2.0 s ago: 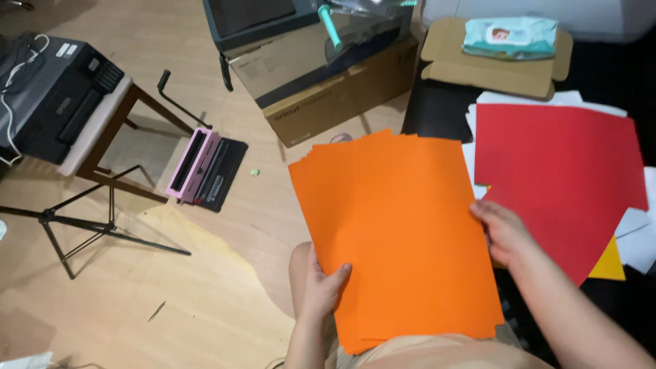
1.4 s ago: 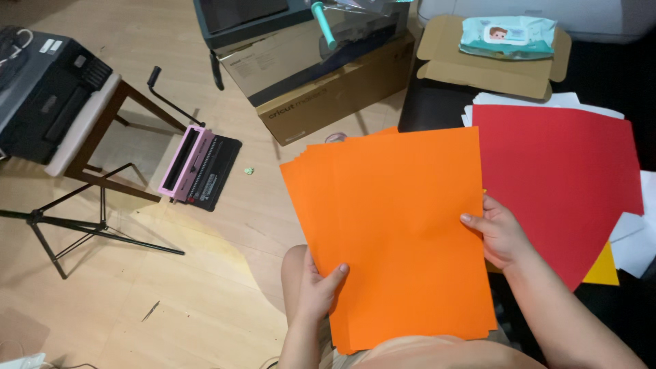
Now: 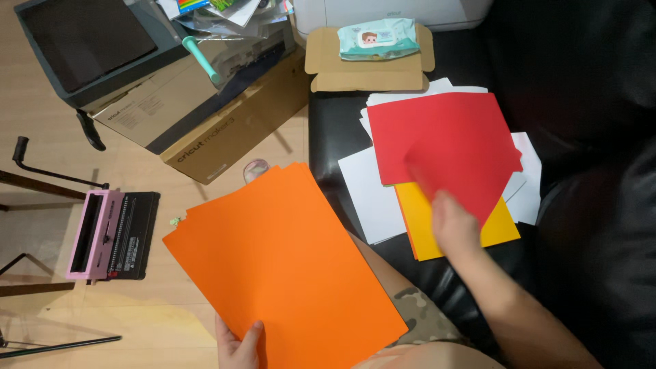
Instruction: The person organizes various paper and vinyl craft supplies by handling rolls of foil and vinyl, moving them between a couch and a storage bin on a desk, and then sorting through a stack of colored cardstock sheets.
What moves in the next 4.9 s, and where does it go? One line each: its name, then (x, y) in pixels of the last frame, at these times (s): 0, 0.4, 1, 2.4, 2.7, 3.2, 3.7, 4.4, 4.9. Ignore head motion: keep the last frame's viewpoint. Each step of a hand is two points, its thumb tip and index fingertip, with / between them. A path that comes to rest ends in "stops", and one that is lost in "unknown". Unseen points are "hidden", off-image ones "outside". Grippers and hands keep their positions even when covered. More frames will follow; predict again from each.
stack of orange cardstock: (285, 272) (291, 263) (302, 251) (299, 270) (338, 302) (316, 247) (323, 250) (333, 254) (332, 257)
stack of red cardstock: (446, 149) (445, 148) (454, 142) (448, 162) (448, 162) (448, 162) (436, 159) (445, 145) (442, 149)
left hand: (260, 328)/(230, 299) (265, 324)/(234, 297) (270, 312)/(263, 289) (256, 322)/(242, 289) (249, 282)/(244, 265) (282, 293)/(275, 270) unknown
right hand: (439, 212)/(442, 200) (408, 163)/(406, 154) (412, 166)/(410, 151) (381, 259)/(367, 222) (377, 237)/(360, 215) (437, 228)/(444, 218) (464, 201)/(470, 203) (457, 178)/(466, 170) (448, 188)/(457, 184)

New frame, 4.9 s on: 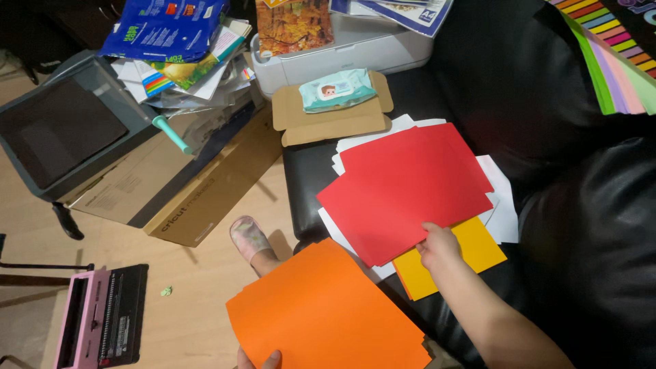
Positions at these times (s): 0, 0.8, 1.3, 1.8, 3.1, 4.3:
stack of orange cardstock: (323, 316) (326, 312) (320, 317) (306, 325) stops
stack of red cardstock: (408, 193) (396, 174) (400, 174) (405, 168) (392, 170) (393, 169)
left hand: (277, 357)/(255, 335) (278, 356)/(258, 334) (274, 360)/(252, 338) (268, 368)/(242, 347) stops
right hand: (423, 226)/(431, 220) (426, 177)/(431, 169) (370, 237)/(376, 214) (378, 196)/(388, 199) (367, 216)/(359, 226) (368, 220)/(360, 225)

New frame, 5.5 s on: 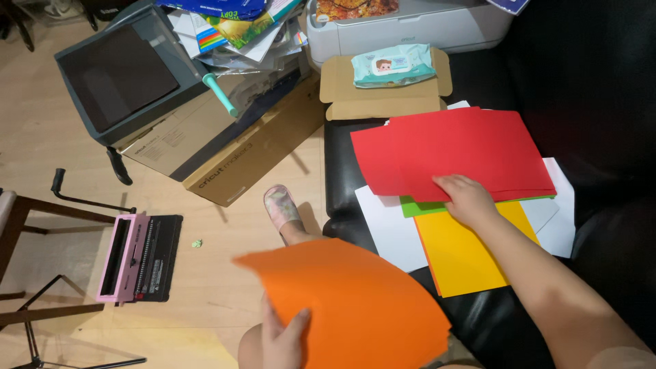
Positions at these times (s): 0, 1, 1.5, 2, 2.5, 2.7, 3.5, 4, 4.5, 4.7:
stack of orange cardstock: (354, 307) (492, 249) (585, 264) stops
stack of red cardstock: (453, 156) (482, 142) (478, 269) (488, 222) (529, 145) (518, 153) (503, 175) (511, 157) (473, 166) (483, 167)
left hand: (308, 316)/(283, 285) (403, 232)/(379, 216) (418, 251)/(414, 227) (433, 228)/(427, 204) (451, 209)/(423, 182) (449, 205)/(413, 166) (445, 187)/(413, 167) (438, 184)/(431, 178) (422, 207)/(398, 187) (421, 211)/(408, 194)
right hand: (450, 206)/(436, 179) (566, 171)/(560, 153) (549, 272)/(551, 248) (538, 238)/(532, 219) (563, 203)/(572, 185) (567, 198)/(574, 169) (541, 185)/(572, 159) (536, 187)/(561, 166) (499, 201)/(524, 181) (504, 200)/(526, 181)

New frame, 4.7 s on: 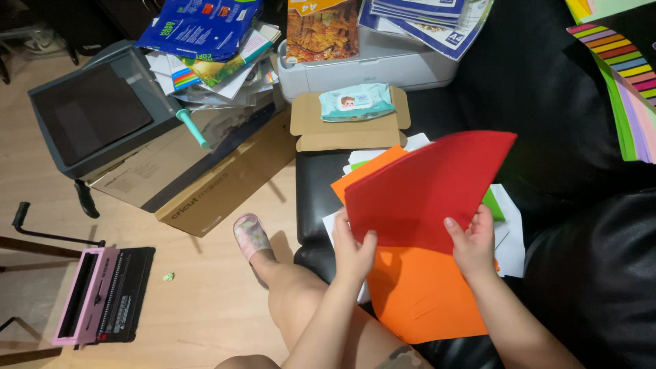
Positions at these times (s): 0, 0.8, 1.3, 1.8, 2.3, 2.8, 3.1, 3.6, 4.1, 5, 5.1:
stack of red cardstock: (425, 195) (371, 208) (417, 210) (415, 218) (422, 226) (416, 224) (412, 218) (369, 235) (420, 213) (380, 151) (375, 130)
left hand: (372, 237)/(359, 221) (337, 231)/(316, 217) (311, 250)/(322, 228) (341, 238)/(328, 218) (336, 246)/(328, 229) (339, 241)/(332, 225) (340, 234)/(334, 228) (313, 228)/(307, 228) (369, 227)/(363, 211) (303, 235)/(311, 232) (310, 237)/(317, 237)
right hand: (447, 225)/(466, 207) (433, 243)/(443, 225) (481, 226)/(489, 206) (481, 236)/(491, 222) (478, 235)/(493, 222) (488, 232)/(503, 209) (482, 225)/(544, 199) (417, 232)/(404, 225) (474, 229)/(474, 218) (409, 190)/(412, 178) (396, 170)/(401, 162)

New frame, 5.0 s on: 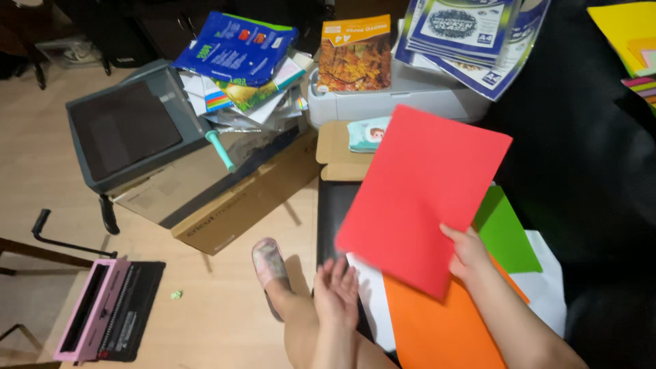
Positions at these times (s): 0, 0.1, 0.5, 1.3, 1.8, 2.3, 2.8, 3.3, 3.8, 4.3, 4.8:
stack of orange cardstock: (441, 320) (441, 320) (441, 320) (436, 279) (437, 293) (480, 270) (484, 275) (487, 283) (499, 297) (513, 286) (497, 318)
stack of red cardstock: (425, 197) (417, 173) (404, 136) (411, 151) stops
left hand: (327, 271)/(335, 267) (334, 274)/(341, 273) (366, 273)/(367, 272) (397, 290)/(385, 285) (414, 298)/(397, 294) (405, 277)/(399, 252) (414, 282)/(380, 248) (402, 277)/(374, 239) (417, 294)/(379, 238) (418, 267)/(395, 245) (414, 272)/(415, 267)
right hand: (441, 231)/(444, 218) (426, 207)/(431, 199) (396, 169)/(402, 167) (475, 246)/(479, 239) (460, 311)/(476, 290) (497, 272)/(498, 253) (500, 276)/(512, 257) (504, 268)/(520, 244) (512, 260)/(533, 233) (530, 258)/(545, 234) (507, 268)/(533, 234)

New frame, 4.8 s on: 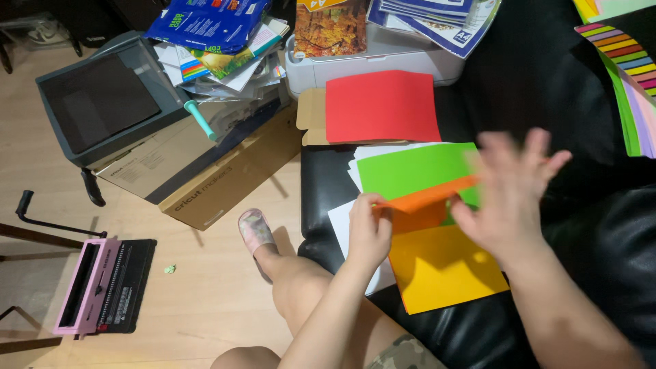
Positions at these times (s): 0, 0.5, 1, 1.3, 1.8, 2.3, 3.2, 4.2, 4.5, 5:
stack of orange cardstock: (422, 205) (430, 191) (432, 191) (413, 193) (419, 198) (399, 208) (434, 205) (318, 329) (314, 326) (322, 316)
green cardstock: (415, 169) (415, 169) (415, 169) (415, 169) (415, 169) (415, 169) (415, 169) (415, 169) (415, 169) (395, 201)
left hand: (384, 215)/(385, 211) (340, 216)/(289, 189) (349, 221)/(340, 213) (350, 224)/(340, 213) (349, 226)/(333, 215) (342, 223)/(318, 213) (381, 221)/(377, 212) (276, 360)/(267, 335) (273, 359)/(264, 336) (271, 341)/(259, 317)
right hand: (463, 201)/(484, 167) (506, 190)/(506, 170) (494, 210)/(500, 197) (469, 213)/(477, 199) (474, 202)/(503, 180) (401, 210)/(392, 204) (449, 215)/(461, 203) (374, 283)/(372, 275) (376, 249)/(379, 236) (388, 227)/(388, 223)

